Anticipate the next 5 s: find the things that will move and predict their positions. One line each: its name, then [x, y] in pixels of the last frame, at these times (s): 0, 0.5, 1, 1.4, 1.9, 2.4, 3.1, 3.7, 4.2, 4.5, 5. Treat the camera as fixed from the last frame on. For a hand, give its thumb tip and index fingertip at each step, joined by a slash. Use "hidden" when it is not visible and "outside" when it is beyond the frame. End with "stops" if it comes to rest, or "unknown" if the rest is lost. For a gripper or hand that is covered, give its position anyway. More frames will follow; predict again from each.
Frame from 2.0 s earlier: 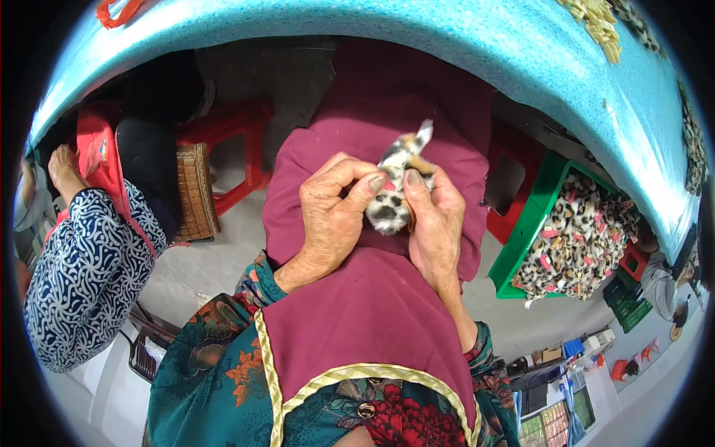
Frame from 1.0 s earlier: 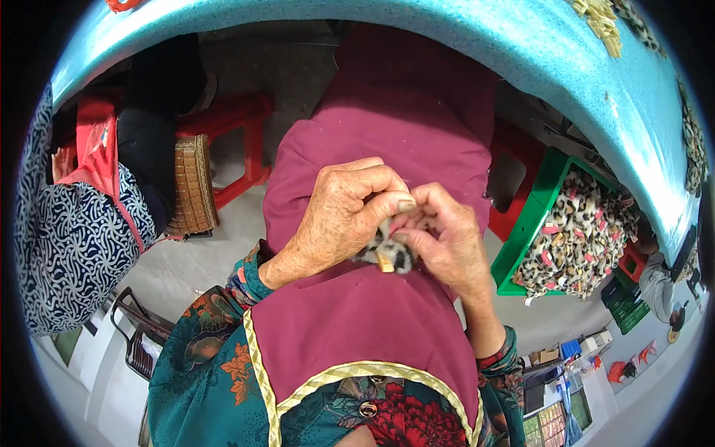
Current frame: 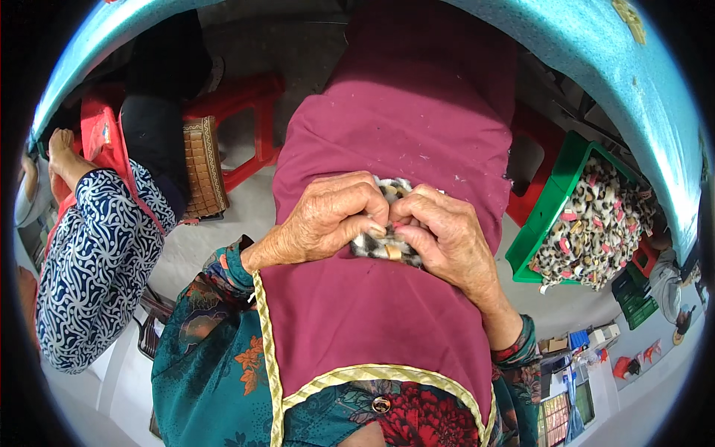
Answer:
leopard-print plush toy with pink patch: [391, 228] [413, 225] [407, 180] [401, 189] [404, 190] [394, 186] [400, 183] [393, 163] [405, 171] [391, 187] [397, 172]
left hand: [385, 230]/[375, 220] [397, 246]/[397, 234] [410, 194]/[405, 181] [380, 161]/[396, 169] [402, 156]/[413, 168] [399, 183]/[408, 183] [397, 205]/[408, 185] [404, 190]/[401, 165] [418, 210]/[417, 168] [377, 140]/[386, 170] [400, 139]/[394, 168]
right hand: [404, 229]/[399, 217] [421, 227]/[425, 222] [421, 196]/[427, 189] [411, 210]/[416, 199] [417, 193]/[424, 199] [416, 185]/[422, 194] [427, 172]/[417, 193] [413, 185]/[418, 205] [408, 203]/[416, 214] [389, 223]/[401, 229] [385, 200]/[400, 210]

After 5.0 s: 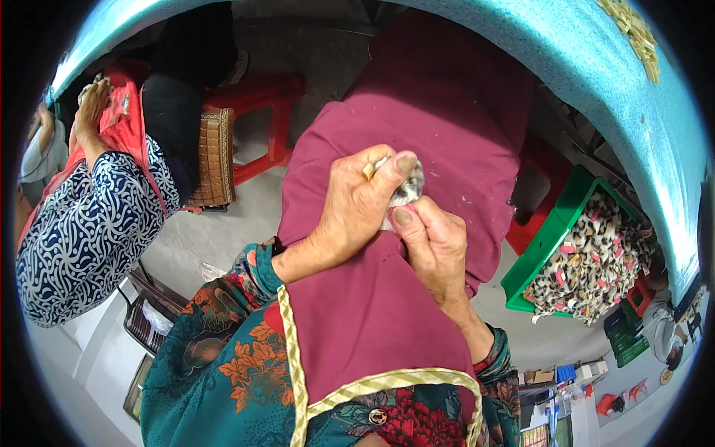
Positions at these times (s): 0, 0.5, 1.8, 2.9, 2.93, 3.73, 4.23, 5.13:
leopard-print plush toy with pink patch: [404, 188] [411, 189] [408, 205] [440, 136] [440, 139] [451, 176] [415, 169] [419, 135]
left hand: [412, 157]/[402, 183] [410, 228]/[412, 197] [406, 199]/[412, 205] [425, 145]/[440, 132] [424, 144]/[440, 133] [447, 183]/[459, 175] [409, 161]/[428, 155] [410, 115]/[426, 114]
right hand: [389, 213]/[403, 225] [439, 192]/[423, 223] [434, 161]/[425, 146] [443, 181]/[456, 170] [441, 182]/[453, 171] [488, 146]/[470, 155] [498, 174]/[501, 164] [674, 138]/[674, 129]

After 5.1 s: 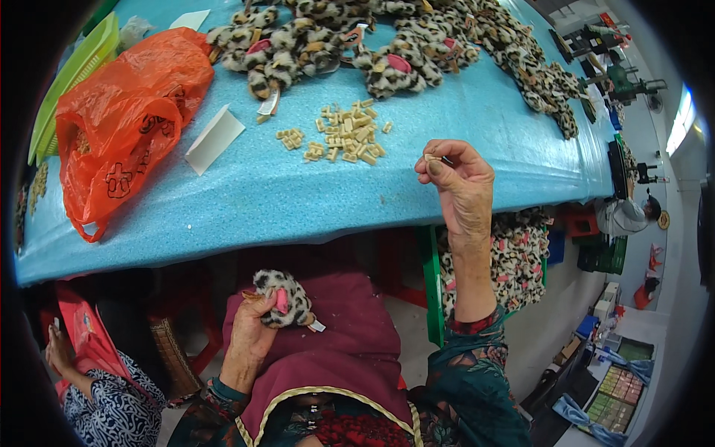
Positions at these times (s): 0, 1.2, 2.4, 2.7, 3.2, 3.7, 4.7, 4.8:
leopard-print plush toy with pink patch: [281, 299] [291, 317] [329, 300] [339, 296] [341, 295] [343, 295] [320, 281] [317, 284]
small beige plastic clip: [431, 159] [366, 269] [369, 304] [361, 307] [360, 308] [360, 307] hidden hidden
left hand: [269, 292]/[280, 283] [276, 308]/[288, 300] [334, 298]/[336, 303] [342, 306]/[346, 306] [345, 305]/[349, 306] [346, 306]/[349, 309] [336, 296]/[335, 291] [333, 296]/[332, 292]
right hand: [429, 162]/[428, 152] [376, 271]/[368, 253] [368, 306]/[370, 296] [362, 312]/[363, 299] [363, 311]/[362, 298] [362, 307]/[367, 297] [340, 302]/[341, 296] [334, 305]/[336, 299]

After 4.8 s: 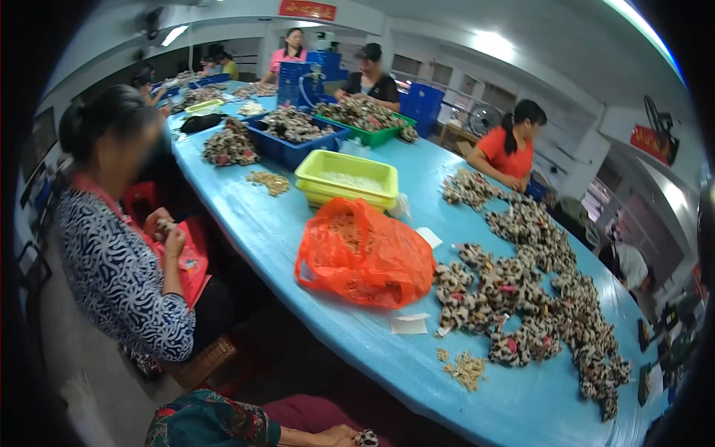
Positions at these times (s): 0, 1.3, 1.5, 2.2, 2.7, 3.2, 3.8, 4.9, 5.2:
leopard-print plush toy with pink patch: [365, 438] outside outside [334, 443] outside outside outside outside outside
left hand: outside outside outside [335, 433]/[336, 430] outside/[342, 441] outside outside outside outside
right hand: outside outside outside [344, 435]/[351, 436] outside outside outside outside outside

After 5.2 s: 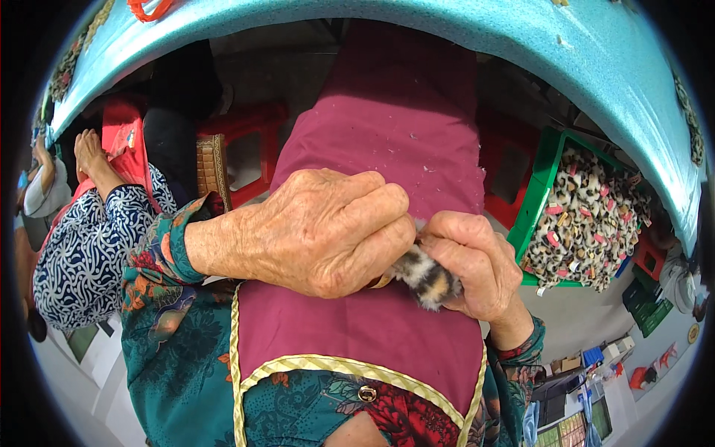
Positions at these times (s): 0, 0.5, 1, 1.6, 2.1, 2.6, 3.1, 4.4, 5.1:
leopard-print plush toy with pink patch: [422, 270] [424, 245] [436, 224] [420, 229] [435, 226] [418, 234] [407, 232] [405, 258] [411, 267]
left hand: [363, 246]/[395, 219] [392, 268]/[387, 253] [412, 248]/[408, 230] [405, 222]/[394, 200] [416, 242]/[392, 214] [406, 245]/[392, 212] [390, 231]/[391, 216] [393, 251]/[399, 219] [402, 271]/[383, 245]
right hand: [410, 259]/[428, 240] [431, 256]/[451, 249] [410, 209]/[444, 187] [399, 223]/[434, 207] [416, 239]/[445, 222] [419, 238]/[422, 209] [398, 241]/[408, 205] [386, 253]/[416, 229] [396, 270]/[413, 243]

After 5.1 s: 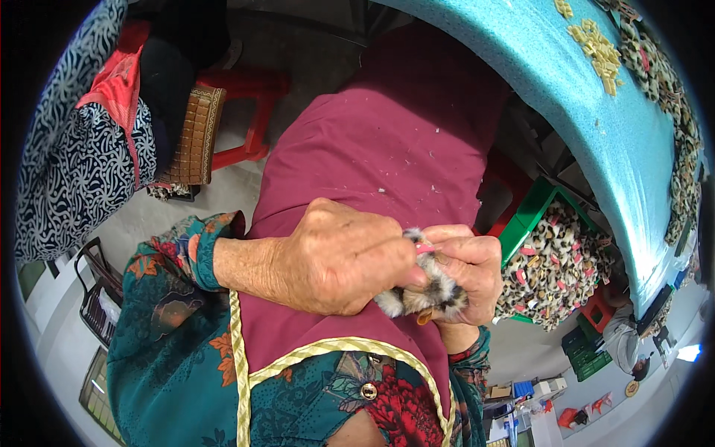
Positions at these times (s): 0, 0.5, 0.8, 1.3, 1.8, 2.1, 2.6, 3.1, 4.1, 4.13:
leopard-print plush toy with pink patch: [425, 282] [417, 276] [415, 279] [418, 273] [420, 262] [419, 267] [404, 211] [382, 164] [367, 184] [367, 183]
left hand: [414, 284]/[405, 255] [409, 294]/[396, 261] [404, 297]/[415, 256] [413, 288]/[412, 250] [423, 278]/[414, 223] [412, 284]/[408, 238] [391, 242]/[412, 174] [353, 156]/[375, 150] [366, 179]/[369, 181] [363, 177]/[368, 180]
right hand: [401, 280]/[435, 259] [399, 283]/[430, 273] [392, 282]/[427, 273] [389, 285]/[429, 266] [386, 278]/[436, 258] [380, 272]/[435, 251] [395, 197]/[419, 191] [398, 183]/[413, 160] [365, 193]/[379, 186] [364, 196]/[376, 189]

